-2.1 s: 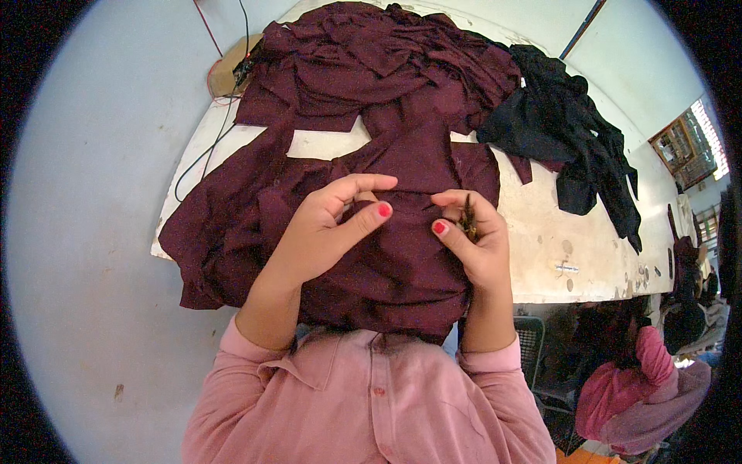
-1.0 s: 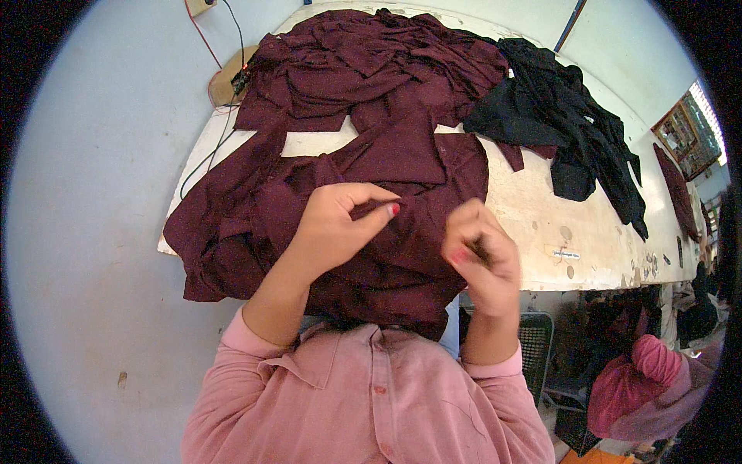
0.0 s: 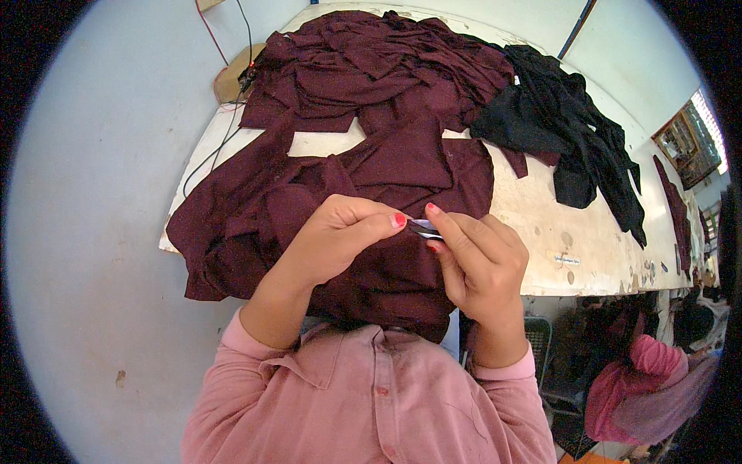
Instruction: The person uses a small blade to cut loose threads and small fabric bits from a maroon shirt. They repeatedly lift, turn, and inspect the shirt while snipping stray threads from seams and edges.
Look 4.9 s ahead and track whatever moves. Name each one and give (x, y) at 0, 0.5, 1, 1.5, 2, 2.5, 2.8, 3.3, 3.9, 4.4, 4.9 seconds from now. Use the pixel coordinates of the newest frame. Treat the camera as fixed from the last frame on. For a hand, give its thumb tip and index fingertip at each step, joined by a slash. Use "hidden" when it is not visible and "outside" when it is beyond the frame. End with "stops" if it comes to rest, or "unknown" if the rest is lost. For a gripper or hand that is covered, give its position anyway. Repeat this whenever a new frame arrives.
yellow-handled thread snips: (425, 230) (423, 229) (420, 227) (483, 222) (517, 233) (505, 214) (440, 249) (475, 249) (433, 226) stops
left hand: (395, 220)/(408, 228) (396, 221)/(408, 233) (395, 218)/(410, 228) (340, 189)/(346, 196) (329, 181)/(329, 163) (419, 229)/(417, 222) (414, 231)/(422, 222) (402, 215)/(407, 213) (404, 218)/(410, 225) (406, 220)/(408, 236) (406, 217)/(416, 224)
right hand: (436, 243)/(432, 209) (434, 241)/(430, 210) (436, 242)/(430, 210) (453, 240)/(446, 208) (483, 236)/(484, 228) (499, 216)/(503, 201) (437, 237)/(434, 218) (437, 259)/(441, 249) (439, 239)/(436, 200) (439, 239)/(433, 207) (444, 238)/(439, 210)

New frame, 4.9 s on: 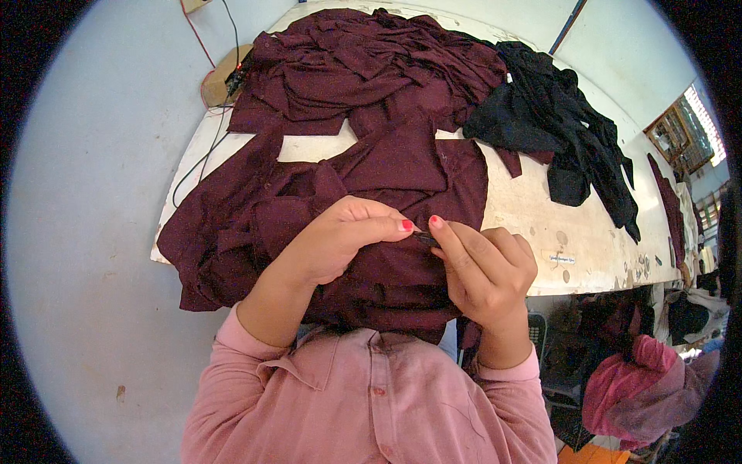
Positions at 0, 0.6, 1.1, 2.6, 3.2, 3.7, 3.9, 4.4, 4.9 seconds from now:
maroon shirt: (339, 238) (335, 237) (342, 233) (339, 240) (336, 249) (336, 252) (334, 254) stops
yellow-handled thread snips: (427, 239) (444, 245) (474, 220) (474, 224) (463, 268) (469, 275) (428, 289) (475, 281) (422, 297)
left hand: (402, 225)/(413, 232) (403, 229)/(414, 238) (345, 208)/(349, 207) (397, 243)/(395, 240) (387, 255)/(398, 228) (390, 265)/(400, 230) (394, 268)/(405, 232) (391, 272)/(402, 240) (394, 278)/(401, 245)
right hand: (441, 246)/(437, 218) (437, 254)/(440, 210) (444, 238)/(439, 207) (432, 230)/(438, 210) (430, 253)/(437, 241) (433, 255)/(441, 242) (417, 268)/(417, 257) (445, 266)/(450, 267) (420, 280)/(417, 263)

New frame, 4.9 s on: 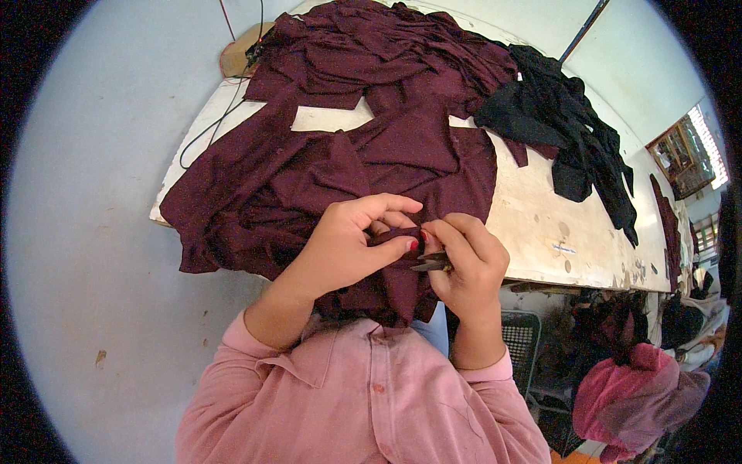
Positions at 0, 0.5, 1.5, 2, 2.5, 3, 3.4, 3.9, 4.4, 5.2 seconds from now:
maroon shirt: (342, 215) (347, 210) (351, 196) (353, 195) (352, 198) (351, 198) (347, 198) (352, 202) (351, 204) (348, 217)
yellow-handled thread snips: (434, 262) (466, 242) (454, 217) (451, 218) (447, 227) (444, 236) (439, 231) (471, 222) (440, 227) (533, 252)
left hand: (407, 241)/(415, 209) (412, 244)/(417, 222) (434, 192)/(432, 196) (433, 193)/(432, 194) (439, 199)/(435, 202) (444, 196)/(441, 206) (440, 192)/(438, 204) (419, 211)/(416, 199) (370, 189)/(372, 188) (317, 155)/(329, 153)
right hand: (432, 246)/(432, 225) (441, 235)/(442, 237) (457, 225)/(460, 196) (455, 230)/(453, 210) (456, 240)/(453, 218) (451, 247)/(456, 228) (452, 243)/(453, 220) (442, 218)/(442, 217) (401, 233)/(411, 236) (493, 259)/(499, 252)

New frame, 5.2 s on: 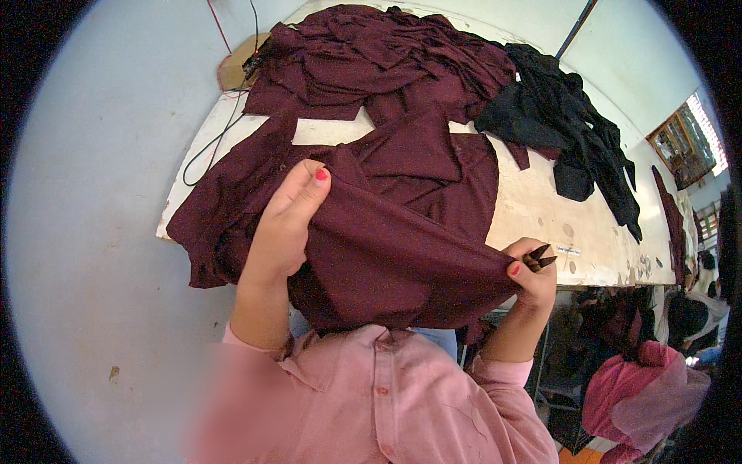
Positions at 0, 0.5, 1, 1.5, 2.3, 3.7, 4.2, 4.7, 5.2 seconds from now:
maroon shirt: (354, 232) (355, 222) (351, 221) (352, 221) (354, 226) (357, 228) (357, 220) (354, 220) (352, 208)
yellow-handled thread snips: (537, 259) (435, 245) (464, 224) (470, 213) (426, 251) (539, 222) (497, 211) (470, 201) (431, 189)
left hand: (321, 172)/(333, 169) (367, 200)/(382, 192) (378, 224)/(389, 201) (408, 239)/(412, 237) (417, 227)/(421, 233) (250, 157)/(245, 140) (382, 219)/(383, 202) (381, 218)/(387, 195) (402, 198)/(400, 192)
right hand: (497, 267)/(503, 260) (403, 231)/(413, 217) (429, 220)/(424, 202) (430, 210)/(433, 175) (436, 263)/(423, 243) (511, 217)/(511, 213) (493, 210)/(499, 204) (400, 196)/(401, 195) (405, 171)/(406, 171)

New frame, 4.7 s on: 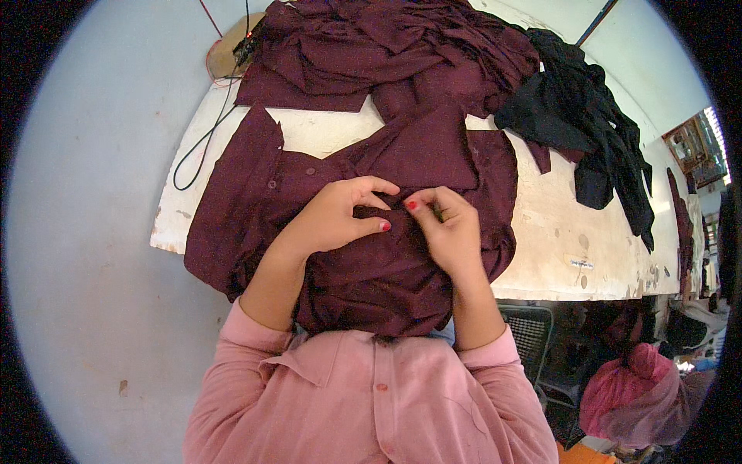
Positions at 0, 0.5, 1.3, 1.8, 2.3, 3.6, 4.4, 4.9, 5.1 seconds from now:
yellow-handled thread snips: (487, 214) (445, 206) (435, 248) (412, 237) (430, 201) (450, 239) (464, 220) (476, 210) (457, 209)
left hand: (387, 229)/(394, 202) (411, 215)/(409, 205) (397, 192)/(382, 190) (402, 211)/(390, 206) (395, 184)/(383, 190) (382, 150)/(385, 168) (407, 197)/(407, 192) (411, 215)/(420, 178) (412, 212)/(418, 172)
right hand: (409, 204)/(410, 202) (416, 186)/(418, 183) (429, 251)/(407, 229) (422, 237)/(401, 237) (438, 217)/(427, 204) (407, 256)/(410, 243) (426, 233)/(434, 229) (449, 209)/(457, 181) (453, 226)/(471, 183)

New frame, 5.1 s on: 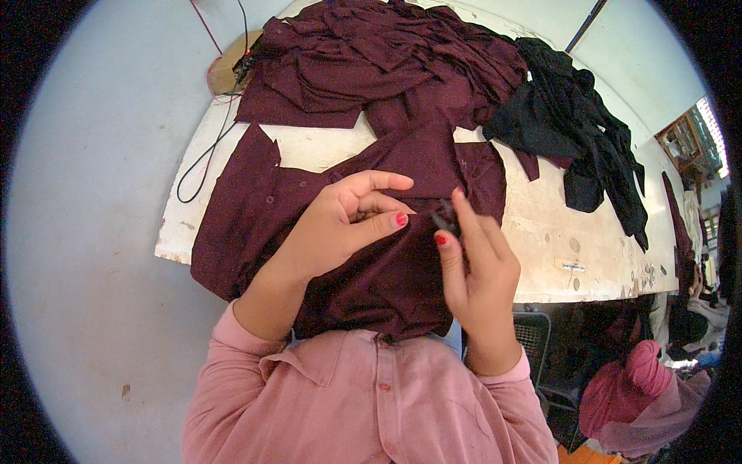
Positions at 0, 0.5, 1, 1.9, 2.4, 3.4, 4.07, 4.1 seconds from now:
yellow-handled thread snips: (445, 217) (430, 227) (467, 240) (490, 242) (464, 227) (496, 245) (573, 257) (587, 256)
left hand: (403, 221)/(408, 184) (407, 222)/(414, 188) (408, 225)/(415, 194) (394, 228)/(409, 222) (405, 243)/(422, 236) (283, 205)/(297, 181) (128, 128)/(134, 113) (131, 129)/(137, 113)
right hand: (442, 233)/(457, 193) (430, 240)/(441, 207) (435, 240)/(449, 208) (459, 227)/(469, 208) (438, 226)/(436, 223) (477, 239)/(488, 228) (541, 270)/(545, 258) (550, 267)/(554, 256)

